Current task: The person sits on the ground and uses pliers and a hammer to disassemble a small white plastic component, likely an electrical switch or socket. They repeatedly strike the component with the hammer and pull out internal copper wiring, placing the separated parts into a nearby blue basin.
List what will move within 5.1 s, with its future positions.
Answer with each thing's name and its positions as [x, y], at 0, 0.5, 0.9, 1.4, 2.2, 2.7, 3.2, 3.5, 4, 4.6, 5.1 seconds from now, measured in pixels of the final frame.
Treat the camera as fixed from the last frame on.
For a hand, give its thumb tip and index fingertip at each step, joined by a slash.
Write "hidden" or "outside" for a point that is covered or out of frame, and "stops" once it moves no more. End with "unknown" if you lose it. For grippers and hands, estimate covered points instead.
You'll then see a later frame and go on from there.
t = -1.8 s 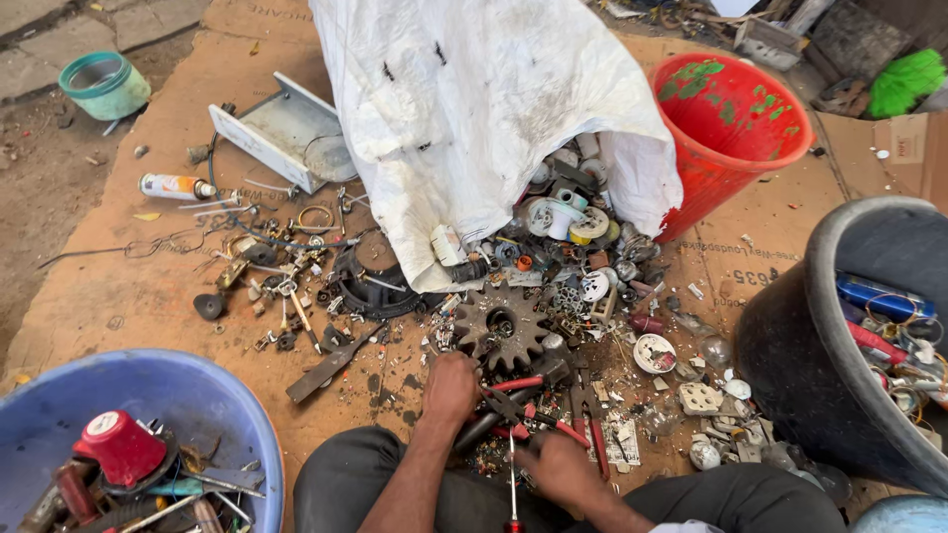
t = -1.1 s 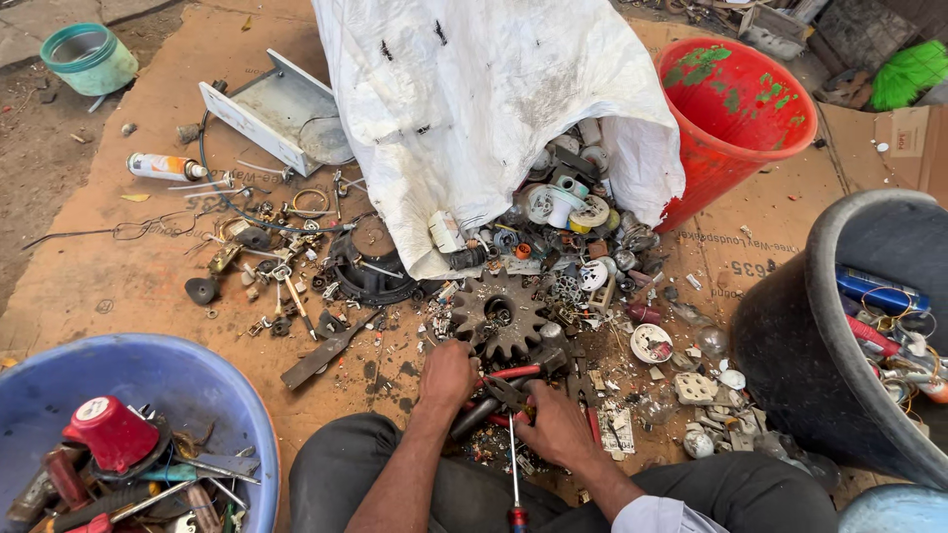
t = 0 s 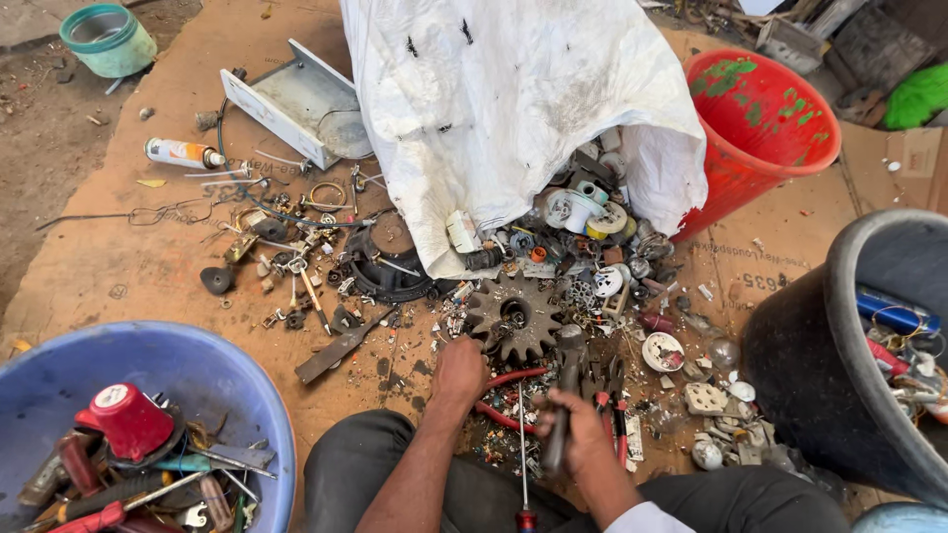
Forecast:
steel hammer with dark handle: [566, 394] [645, 380] [556, 335] [538, 346] [549, 315] [524, 335] [733, 383] [523, 349] [667, 378] [664, 365] [559, 351]
left hand: [470, 360]/[478, 354] [470, 357]/[476, 357] [467, 357]/[475, 361] [476, 355]/[479, 356] [468, 357]/[473, 354] [464, 359]/[474, 360] [462, 354]/[474, 355] [470, 359]/[477, 345] [466, 364]/[476, 361] [463, 362]/[470, 361] [488, 338]/[479, 340]
right hand: [554, 389]/[552, 391] [590, 395]/[604, 380] [552, 381]/[562, 370] [537, 368]/[550, 378] [551, 360]/[556, 365] [536, 366]/[549, 360] [746, 414]/[696, 360] [524, 380]/[538, 388] [577, 373]/[575, 354] [608, 389]/[585, 382] [562, 395]/[559, 417]

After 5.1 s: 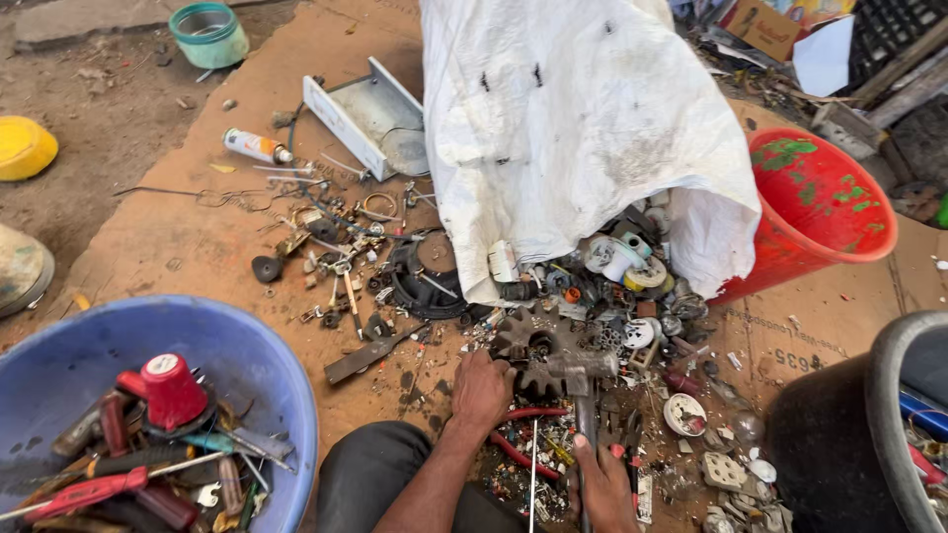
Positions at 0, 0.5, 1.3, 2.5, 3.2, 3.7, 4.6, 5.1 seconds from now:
steel hammer with dark handle: [581, 397] [568, 384] [568, 387] [565, 382] [592, 376] [587, 394] [587, 459] [600, 447]
small dark coil component: hidden [503, 341] [509, 345] [506, 346] [508, 348] [513, 362] [499, 385] [533, 395]
left hand: [513, 371]/[503, 372] [514, 381]/[508, 385] [518, 374]/[515, 370] [505, 376]/[513, 371] [509, 397]/[506, 378] [509, 389]/[514, 373] [498, 378]/[510, 376] [535, 401]/[539, 385]
right hand: [578, 442]/[572, 464] [565, 430]/[573, 447] [574, 422]/[583, 434] [566, 426]/[574, 443] [592, 429]/[600, 428] [584, 428]/[593, 445] [574, 468]/[595, 457] [562, 446]/[553, 439]

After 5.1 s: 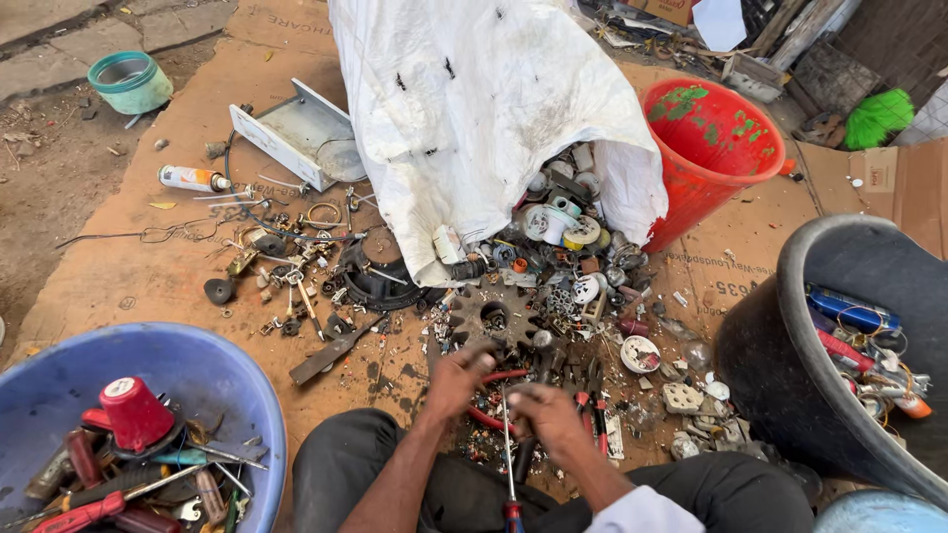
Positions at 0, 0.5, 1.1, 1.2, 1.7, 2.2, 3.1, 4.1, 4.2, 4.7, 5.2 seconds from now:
small dark coil component: [483, 355] [481, 335] [438, 361] [442, 363] [538, 408] [539, 388] [522, 393] [488, 385] [488, 384] [504, 383] [512, 397]
bundle of copper wire: hidden hidden hidden hidden hidden hidden hidden [544, 387] [527, 391] [580, 395] [518, 402]
left hand: [484, 359]/[487, 346] [484, 349]/[488, 332] [429, 343]/[440, 345] [440, 351]/[446, 352] [457, 374]/[458, 378] [419, 340]/[407, 331] [513, 398]/[517, 382] [483, 386]/[488, 373] [484, 389]/[490, 374] [499, 389]/[503, 374] [505, 399]/[510, 385]
right hand: [516, 395]/[508, 391] [590, 313]/[589, 309] [504, 373]/[511, 368] [510, 371]/[513, 367] [532, 404]/[537, 396] [545, 388]/[543, 383] [529, 408]/[526, 394] [625, 369]/[619, 372] [592, 402]/[590, 406] [679, 353]/[666, 363] [520, 425]/[524, 382]

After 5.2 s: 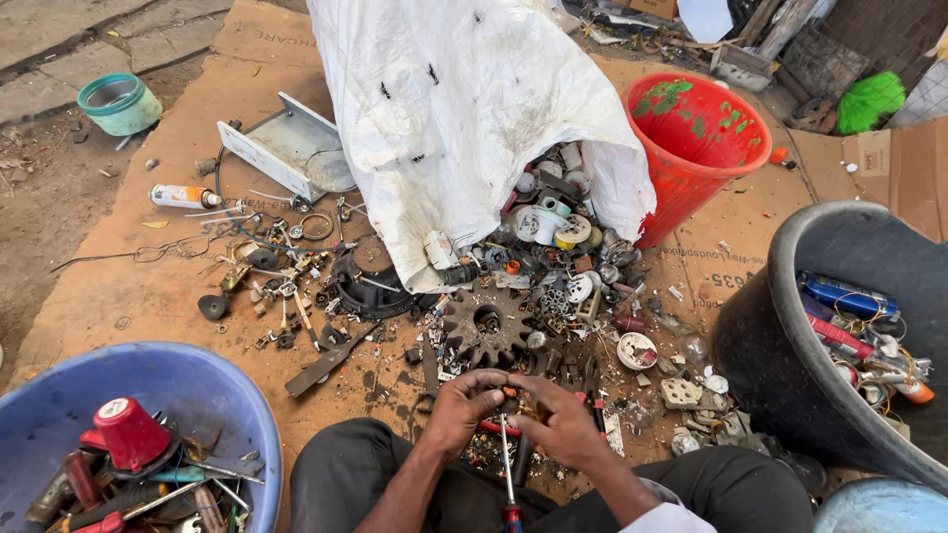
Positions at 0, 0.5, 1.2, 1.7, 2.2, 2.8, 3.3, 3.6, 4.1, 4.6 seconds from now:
small dark coil component: [507, 392] [491, 387] [513, 389] [519, 392] [547, 381] [520, 390] [580, 356] [583, 355] hidden hidden
bundle of copper wire: [512, 397] [517, 391] [517, 398] [484, 370] [438, 361] [517, 397] [407, 373] [373, 345] [417, 337] [358, 358]
left hand: [500, 395]/[505, 381] [486, 378]/[494, 372] [502, 390]/[508, 394] [431, 346]/[439, 343] [307, 345]/[316, 345] [517, 390]/[523, 381] [392, 335]/[400, 336] [339, 341]/[346, 335] [410, 339]/[419, 347] [297, 328]/[308, 349]
right hand: [515, 419]/[517, 377] [528, 404]/[529, 384] [516, 412]/[519, 371] [519, 401]/[522, 383] [547, 388]/[543, 378] [520, 401]/[519, 381] [585, 358]/[586, 340] [599, 356]/[602, 342] [506, 388]/[510, 358] [476, 371]/[473, 368]

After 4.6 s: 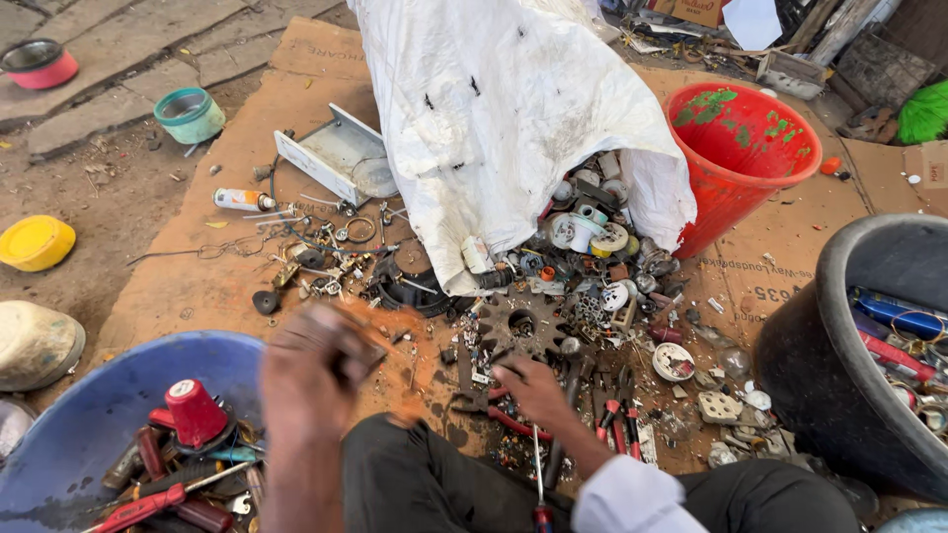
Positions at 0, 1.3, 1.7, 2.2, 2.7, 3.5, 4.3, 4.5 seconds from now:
steel hammer with dark handle: [567, 392] [567, 392] [567, 392] [567, 392] [567, 392] [558, 384] [530, 331] [508, 328]
bundle of copper wire: [388, 348] [553, 455] [549, 449] [531, 416] [484, 403] hidden hidden hidden
left hand: [333, 318]/[343, 338] [551, 415]/[557, 428] [557, 423]/[565, 431] [498, 390]/[511, 398] [506, 403]/[505, 396] [479, 344]/[480, 333] [474, 348]/[476, 338] [475, 348]/[477, 343]
right hand: [496, 369]/[494, 367] [577, 441]/[570, 398] [626, 412]/[619, 385] [601, 414]/[595, 391] [615, 385]/[592, 388] [557, 393]/[567, 384] [532, 364]/[540, 342] [515, 353]/[527, 326]

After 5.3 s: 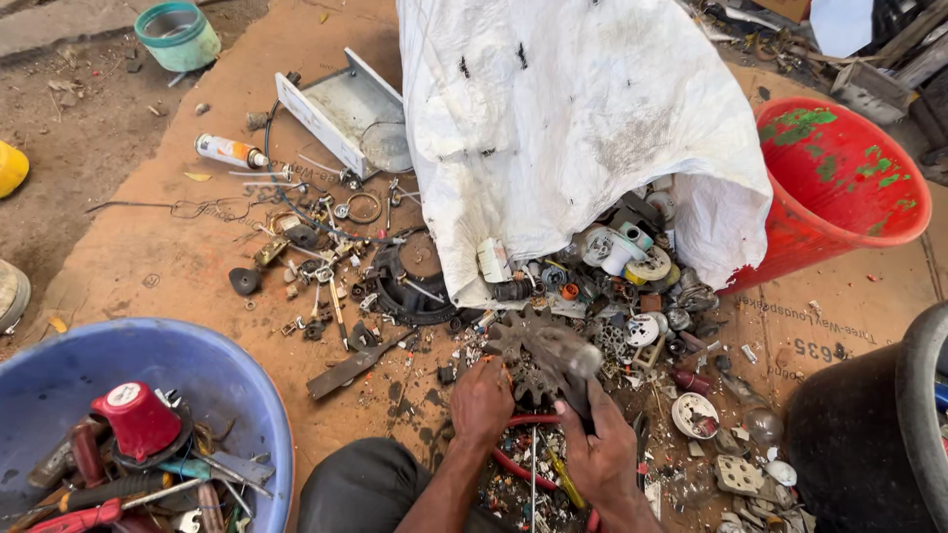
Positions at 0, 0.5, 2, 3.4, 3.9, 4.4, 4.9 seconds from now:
steel hammer with dark handle: [569, 379] [576, 382] [554, 387] [580, 421] [573, 408] [572, 398] [578, 391]
left hand: [497, 376]/[496, 360] [447, 363]/[425, 348] [466, 362]/[449, 350] [508, 386]/[502, 373] [497, 390]/[501, 383] [469, 369]/[462, 358] [478, 368]/[472, 362]
right hand: [562, 409]/[582, 376] [565, 409]/[579, 374] [552, 397]/[573, 361] [563, 433]/[574, 410] [564, 423]/[579, 392] [565, 416]/[586, 383] [570, 412]/[591, 379]

